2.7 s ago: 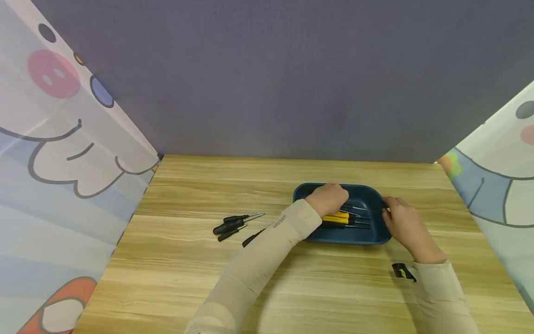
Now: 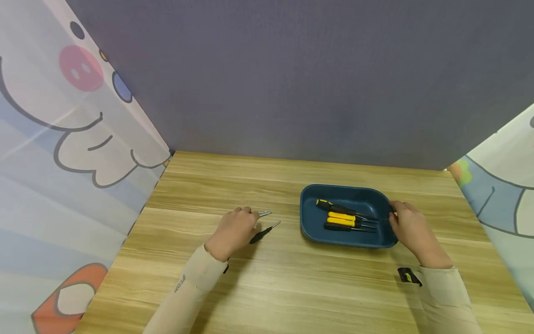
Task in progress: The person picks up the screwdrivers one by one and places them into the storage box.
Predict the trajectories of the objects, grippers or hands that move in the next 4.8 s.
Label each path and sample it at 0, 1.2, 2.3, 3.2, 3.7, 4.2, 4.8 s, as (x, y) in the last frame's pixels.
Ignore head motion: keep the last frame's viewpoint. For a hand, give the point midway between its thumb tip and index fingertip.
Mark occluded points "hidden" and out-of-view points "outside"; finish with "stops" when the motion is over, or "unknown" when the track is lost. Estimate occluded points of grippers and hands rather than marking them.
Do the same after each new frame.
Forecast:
short thin black screwdriver: hidden hidden (240, 229) (279, 207) (324, 202) (346, 207) (340, 216)
left hand: (255, 230) (244, 228) (232, 235) (272, 212) (321, 205) (345, 213) (340, 218)

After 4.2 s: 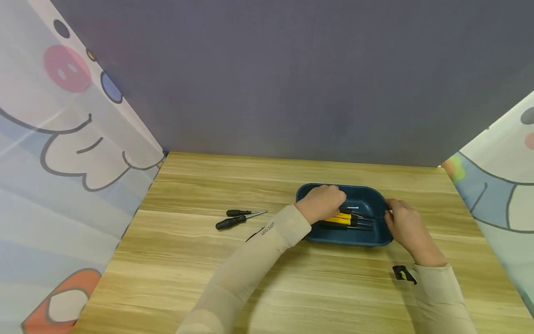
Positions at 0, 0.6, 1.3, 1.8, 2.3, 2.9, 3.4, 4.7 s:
short thin black screwdriver: (342, 206) (336, 215) (332, 216) stops
slim black screwdriver: (254, 235) (254, 235) (254, 235) (254, 235) (254, 235) (260, 233) (262, 233) (304, 201)
left hand: (341, 212) (337, 217) (325, 212) (294, 212) (259, 230) (250, 244) (251, 244) (297, 205)

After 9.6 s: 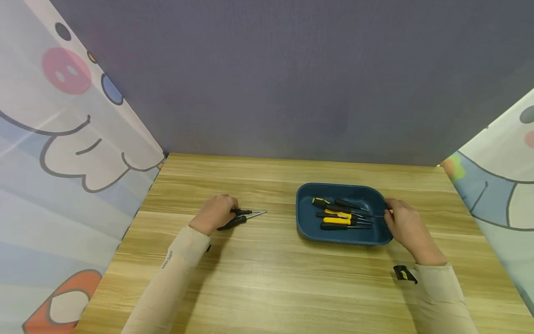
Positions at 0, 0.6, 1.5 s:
small black screwdriver: (244, 212) (245, 207) (314, 187)
left hand: (232, 216) (235, 215) (301, 196)

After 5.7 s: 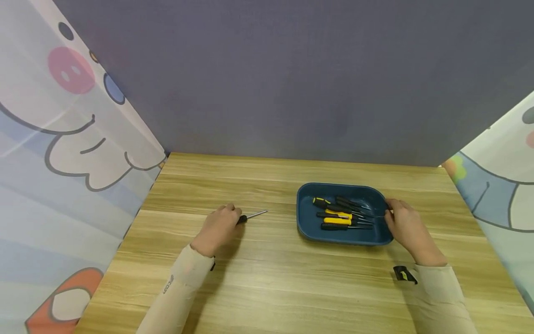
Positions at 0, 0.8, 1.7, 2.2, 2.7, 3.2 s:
large black screwdriver: (243, 219) (254, 206) (342, 195) (352, 207) (350, 210) (350, 211)
left hand: (238, 225) (251, 211) (338, 203) (350, 212) stops

